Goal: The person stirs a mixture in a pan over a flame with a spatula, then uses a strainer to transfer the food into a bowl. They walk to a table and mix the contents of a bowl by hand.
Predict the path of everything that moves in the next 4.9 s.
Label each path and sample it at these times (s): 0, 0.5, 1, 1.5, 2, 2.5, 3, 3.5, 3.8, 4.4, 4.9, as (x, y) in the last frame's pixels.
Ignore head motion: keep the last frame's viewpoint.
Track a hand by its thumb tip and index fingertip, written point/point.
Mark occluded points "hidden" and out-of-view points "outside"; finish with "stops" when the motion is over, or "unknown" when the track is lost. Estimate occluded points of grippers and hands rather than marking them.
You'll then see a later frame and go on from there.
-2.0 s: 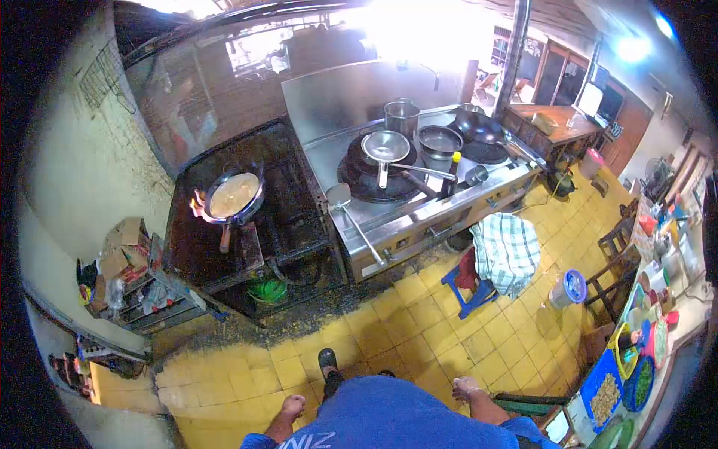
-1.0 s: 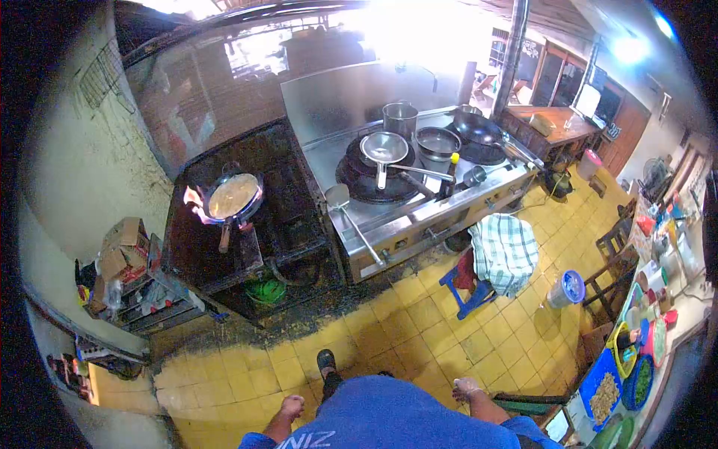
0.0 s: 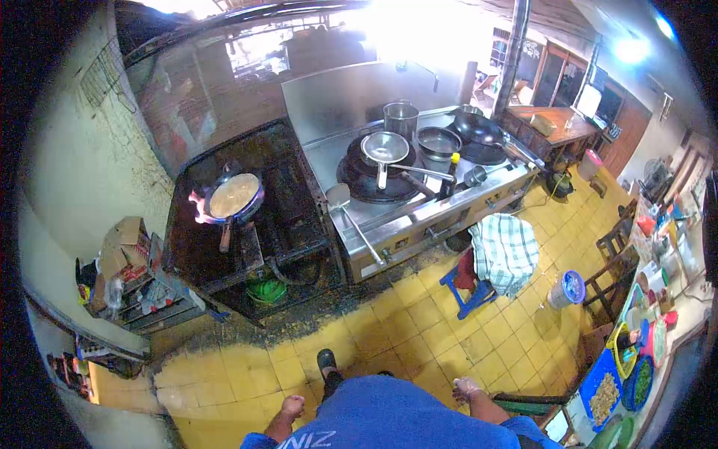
left hand: (304, 398)/(305, 400) (305, 401)/(306, 398) (300, 404)/(302, 405) (280, 391)/(282, 398) (274, 438)/(273, 440) (288, 403)/(286, 402) (301, 374)/(303, 378) (304, 388)/(302, 384) stops
right hand: (454, 378)/(453, 382) (453, 384)/(452, 389) (454, 387)/(454, 395) (433, 408)/(433, 417) (423, 429)/(426, 429) (427, 367)/(429, 378) (442, 371)/(444, 375) (440, 342)/(441, 348) (439, 352)/(440, 354) stops

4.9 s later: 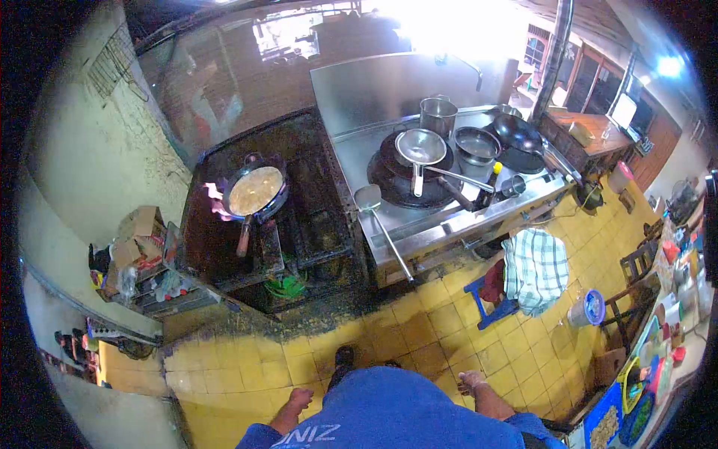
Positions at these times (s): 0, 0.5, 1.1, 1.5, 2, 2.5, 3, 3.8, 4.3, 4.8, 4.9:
long-handled wire mesh strainer: (421, 153) (421, 153) (421, 153) (421, 153) (421, 153) (421, 153) (421, 153) (421, 153) (420, 151) (401, 119) (375, 103)
left hand: (313, 395)/(314, 394) (314, 394)/(312, 393) (314, 388)/(313, 396) (313, 389)/(312, 396) (308, 374)/(312, 379) (274, 287)/(281, 288) (281, 277)/(287, 281) (282, 281)/(288, 287) (285, 366)/(290, 367) (292, 381)/(297, 383) (278, 369)/(282, 371)
right hand: (458, 373)/(458, 377) (458, 375)/(459, 378) (458, 373)/(458, 377) (457, 375)/(456, 379) (457, 371)/(457, 374) (460, 384)/(460, 387) (427, 393)/(426, 396) (448, 326)/(451, 329) (418, 196)/(420, 189) (396, 163)/(397, 165) (370, 164)/(372, 155)

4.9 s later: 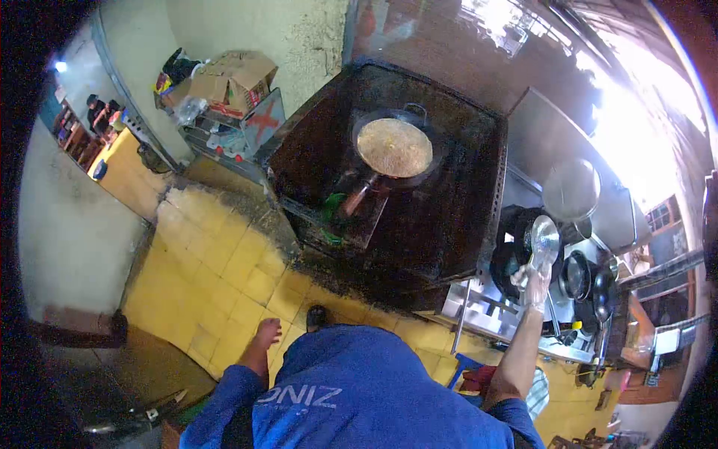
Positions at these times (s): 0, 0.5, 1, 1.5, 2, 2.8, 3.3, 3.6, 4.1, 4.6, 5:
long-handled wire mesh strainer: (569, 198) (446, 129) (414, 151) (407, 154) (410, 155) (392, 144) (395, 143) (419, 111) (406, 127) (401, 127) (411, 133)
left hand: (278, 318)/(279, 320) (251, 305)/(254, 308) (253, 318)/(255, 320) (256, 318)/(258, 318) (255, 315)/(257, 316) (257, 320)/(258, 320) (254, 321)/(255, 323) (253, 317)/(255, 320) (250, 313)/(255, 315) (250, 305)/(255, 308) (254, 308)/(257, 311)
right hand: (530, 262)/(537, 254) (454, 199)/(461, 183) (418, 195)/(415, 196) (415, 200)/(412, 195) (421, 210)/(417, 202) (395, 211)/(396, 205) (400, 206)/(401, 201) (407, 195)/(407, 190) (394, 216)/(394, 214) (386, 211)/(389, 212) (396, 215)/(399, 219)

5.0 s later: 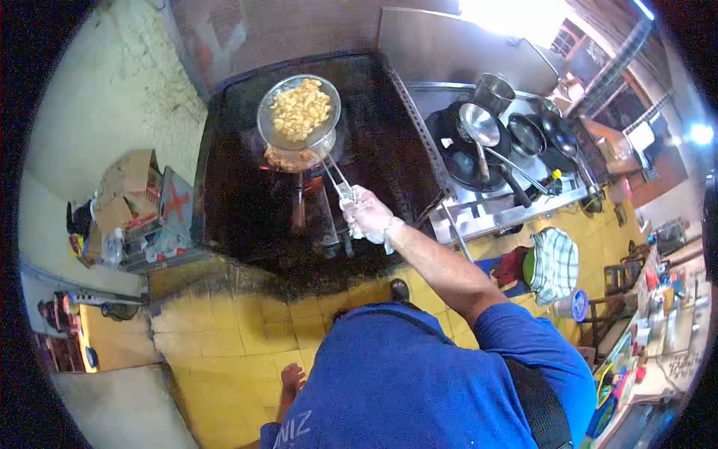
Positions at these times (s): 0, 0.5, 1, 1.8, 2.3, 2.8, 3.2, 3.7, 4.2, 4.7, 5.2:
long-handled wire mesh strainer: (303, 119) (335, 123) (348, 118) (371, 118) (472, 76) (497, 123) (501, 120) (507, 109) (518, 98) (343, 86) (308, 136)
left hand: (292, 360)/(297, 359) (323, 342)/(325, 339) (353, 349)/(351, 355) (349, 333)/(344, 334) (365, 330)/(365, 332) (357, 325)/(355, 326) (357, 327)/(357, 328) (356, 326)/(353, 326) (348, 330)/(350, 330) (331, 338)/(337, 343) (328, 370)/(333, 371)
right hand: (342, 199)/(347, 200) (379, 178)/(383, 181) (388, 172)/(390, 173) (397, 167)/(403, 171) (515, 147)/(508, 146) (509, 180)/(510, 180) (510, 173)/(511, 172) (515, 167)/(517, 163) (515, 150)/(515, 154) (406, 129)/(407, 133) (359, 168)/(360, 171)

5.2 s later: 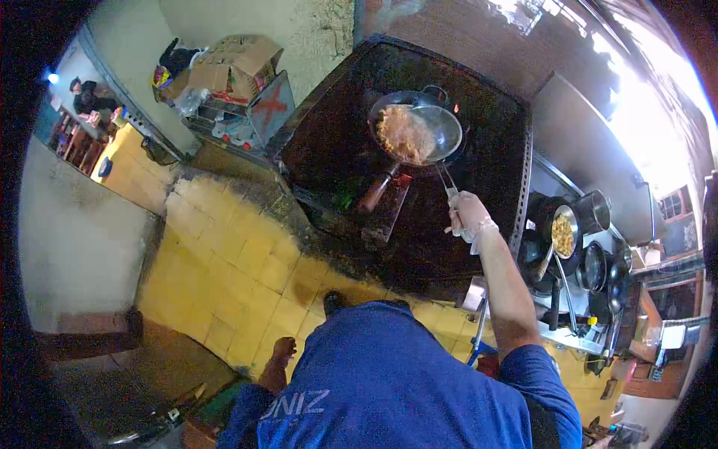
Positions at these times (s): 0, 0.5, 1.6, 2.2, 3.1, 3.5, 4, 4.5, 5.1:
long-handled wire mesh strainer: (431, 139) (430, 141) (452, 141) (436, 142) (454, 131) (461, 135) (431, 144) (433, 134) (442, 125)
left hand: (293, 334)/(295, 338) (293, 326)/(294, 323) (298, 328)/(297, 336) (298, 330)/(291, 330) (299, 330)/(299, 334) stops
right hand: (453, 198)/(453, 202) (447, 198)/(449, 202) (463, 200)/(465, 207) (453, 205)/(458, 211) (475, 198)/(479, 206) (475, 197)/(478, 204) (458, 204)/(462, 211) (446, 205)/(451, 213) (440, 202)/(441, 209)

